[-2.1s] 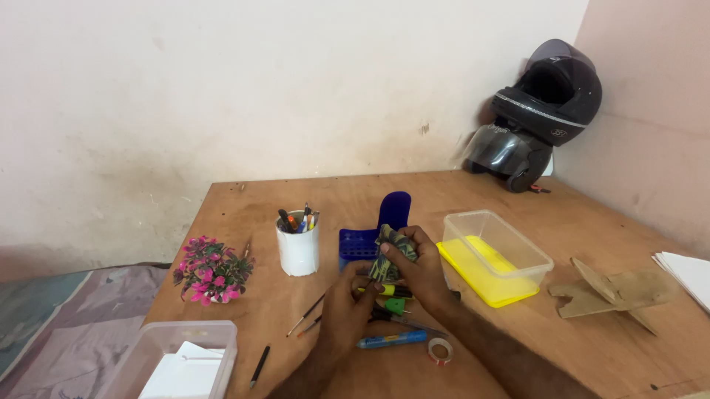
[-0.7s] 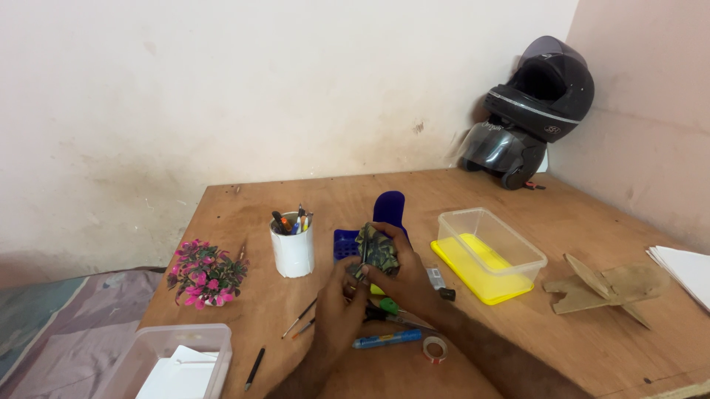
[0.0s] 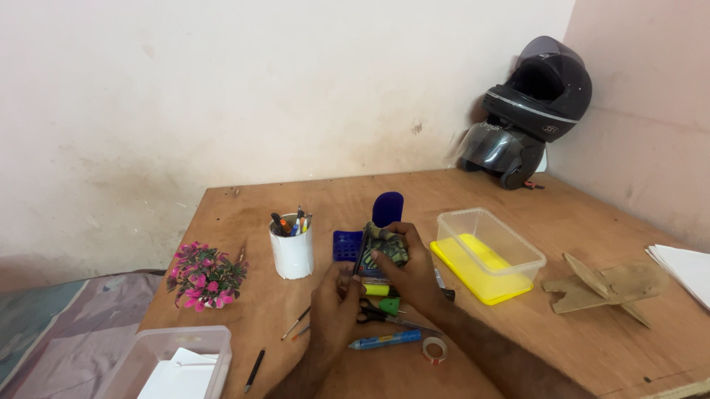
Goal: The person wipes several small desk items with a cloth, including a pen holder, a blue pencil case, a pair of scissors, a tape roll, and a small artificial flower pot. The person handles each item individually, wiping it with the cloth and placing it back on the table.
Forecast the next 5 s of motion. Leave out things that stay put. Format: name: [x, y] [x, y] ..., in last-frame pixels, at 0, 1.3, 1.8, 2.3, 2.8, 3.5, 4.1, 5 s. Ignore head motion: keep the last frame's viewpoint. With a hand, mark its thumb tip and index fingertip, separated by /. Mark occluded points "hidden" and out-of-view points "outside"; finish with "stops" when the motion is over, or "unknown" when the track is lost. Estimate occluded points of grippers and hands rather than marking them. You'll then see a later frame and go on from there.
camouflage cloth: [384, 248] [354, 279] [355, 281] [355, 281] [358, 282] [349, 321] stops
black pen with silver tip: [361, 253] [340, 249] [341, 250] [345, 249] [343, 247] [270, 227] [266, 230] [277, 223]
left hand: [358, 277]/[361, 272] [345, 280]/[348, 265] [346, 283]/[348, 264] [347, 287]/[349, 264] [345, 276]/[346, 262] [275, 239]/[269, 231] [264, 233]/[261, 231] [288, 221]/[280, 214]
right hand: [374, 253]/[385, 231] [354, 295]/[350, 268] [356, 296]/[351, 269] [356, 297]/[349, 273] [358, 293]/[355, 273] [350, 336]/[343, 316] stops

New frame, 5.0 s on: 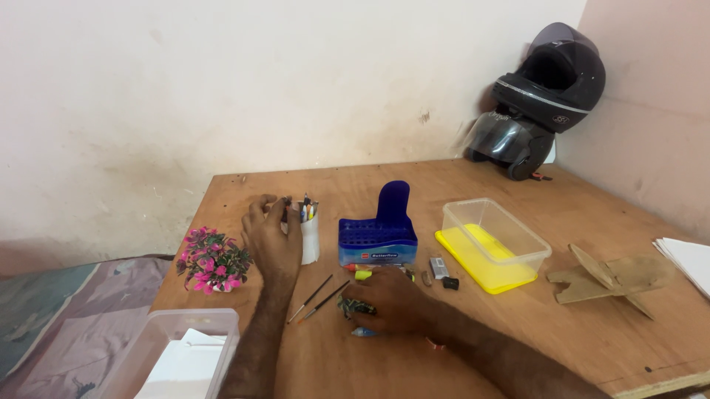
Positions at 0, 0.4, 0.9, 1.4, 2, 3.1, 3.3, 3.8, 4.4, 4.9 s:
camouflage cloth: [355, 306] [356, 305] [356, 305] [356, 305] [356, 305] [365, 263] [367, 251] [385, 251] [374, 266] [372, 264]
black pen with silver tip: [284, 208] [285, 207] [283, 207] [293, 207] stops
left hand: [296, 206]/[288, 200] [296, 208]/[287, 202] [295, 207]/[285, 205] [288, 201]/[282, 194] [289, 208]/[283, 204] [291, 222]/[286, 208] [319, 235]/[322, 225] [360, 279]/[365, 265] [355, 283]/[362, 267] [352, 274]/[360, 258]
right hand: [354, 318]/[348, 299] [355, 318]/[350, 300] [355, 318]/[350, 299] [357, 318]/[350, 299] [356, 316]/[353, 298] [366, 276]/[363, 254] [374, 266]/[368, 244] [385, 256]/[383, 240] [376, 275]/[371, 254] [369, 285]/[368, 252]

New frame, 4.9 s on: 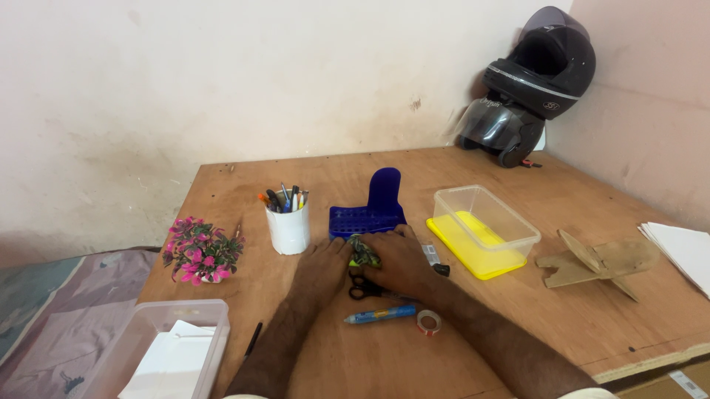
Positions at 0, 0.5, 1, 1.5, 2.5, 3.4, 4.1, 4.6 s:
camouflage cloth: [362, 253] [362, 249] [369, 233] [383, 215] [357, 227] [366, 215] [352, 226] [377, 217]
yellow highlighter: [354, 263] [339, 247] [338, 236] [368, 231] [365, 245] [357, 230] [342, 234] [353, 227]
left hand: [342, 263]/[350, 246] [324, 227]/[324, 230] [319, 227]/[322, 228] [366, 238]/[351, 256] [358, 234]/[363, 249] [348, 245]/[338, 224] [343, 242]/[338, 225] [335, 232]/[333, 219]
right hand: [359, 273]/[358, 240] [356, 265]/[366, 246] [361, 248]/[373, 220] [376, 225]/[388, 210] [362, 256]/[362, 222] [376, 224]/[373, 214] [356, 263]/[353, 232] [388, 234]/[389, 217]

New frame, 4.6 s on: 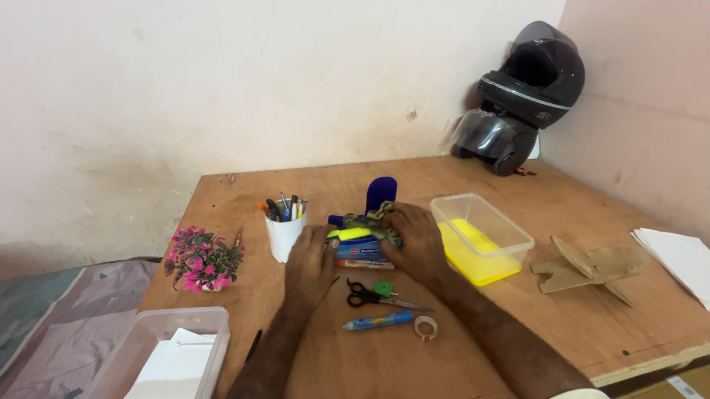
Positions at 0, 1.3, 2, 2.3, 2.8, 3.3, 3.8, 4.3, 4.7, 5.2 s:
camouflage cloth: [375, 224] [381, 209] [364, 238] [369, 250] [367, 236] [372, 234] [345, 236] [366, 244] [373, 244] [363, 254]
yellow highlighter: [352, 234] [373, 232] [362, 235] [357, 237] stops
small tube with orange cap: [364, 264] [364, 264] [365, 265] [354, 268] [349, 242] [341, 236] [332, 242] [336, 244] [341, 240] [351, 236]
left hand: [334, 239]/[332, 226] [344, 264]/[352, 254] [345, 271]/[352, 257] [344, 272]/[350, 258] [345, 250]/[350, 234] [321, 232]/[324, 230] [326, 238]/[330, 234] [324, 234]/[329, 234] [338, 236]/[335, 219] [353, 240]/[354, 229]
right hand: [386, 241]/[387, 224] [395, 227]/[388, 210] [376, 235]/[374, 220] [372, 238]/[380, 226] [367, 247]/[370, 228] [370, 245]/[370, 226] [354, 270]/[346, 243] [364, 253]/[363, 235] [375, 254]/[372, 232] [358, 250]/[361, 235]

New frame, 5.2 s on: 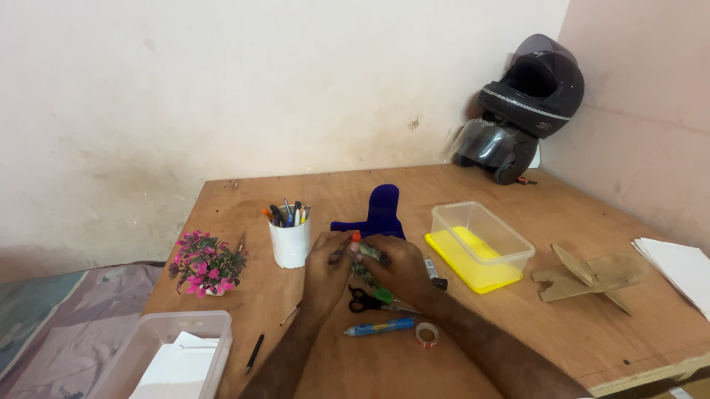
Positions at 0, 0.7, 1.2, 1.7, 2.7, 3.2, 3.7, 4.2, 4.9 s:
camouflage cloth: [365, 262] [373, 257] [380, 254] [376, 255] [393, 253] [391, 255] [392, 255] [396, 233] [385, 243]
small tube with orange cap: [355, 243] [359, 254] [343, 240] [360, 247] [369, 233] stops
left hand: [355, 247]/[356, 236] [361, 265]/[363, 226] [341, 249]/[339, 238] [351, 254]/[351, 237] [330, 260]/[333, 258] [337, 256]/[337, 258] [339, 259]/[340, 251] [379, 303]/[380, 289] [367, 284]/[369, 269]
right hand: [360, 258]/[363, 242] [370, 242]/[370, 236] [377, 234]/[380, 232] [363, 256]/[364, 238] [382, 237]/[389, 224] [381, 240]/[388, 224] [381, 239]/[388, 229] [387, 235]/[402, 220] [379, 248]/[385, 234]

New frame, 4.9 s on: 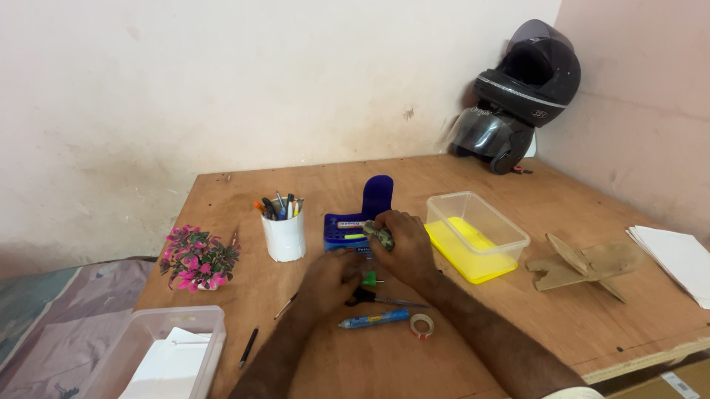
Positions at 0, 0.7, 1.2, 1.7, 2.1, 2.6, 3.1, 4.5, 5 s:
camouflage cloth: [378, 234] [374, 240] [373, 239] [359, 238] [351, 252] [359, 245] [384, 213] [362, 233] [350, 241]
blue glue pen: [374, 319] [374, 319] [370, 307] [360, 275] [334, 235] [333, 237] [359, 236] [352, 221] [332, 234]
left hand: [362, 275]/[363, 260] [380, 302]/[374, 291] [380, 303]/[382, 298] [352, 252]/[360, 256] [327, 234]/[337, 239] [323, 236]/[316, 219] [352, 243]/[345, 243] [346, 260]/[351, 248] [333, 235]/[334, 230]
right hand: [373, 238]/[378, 224] [368, 244]/[372, 230] [368, 242]/[372, 227] [356, 249]/[360, 234] [345, 274]/[348, 260] [354, 256]/[357, 236] [379, 216]/[387, 206] [360, 251]/[364, 235] [360, 268]/[356, 247]

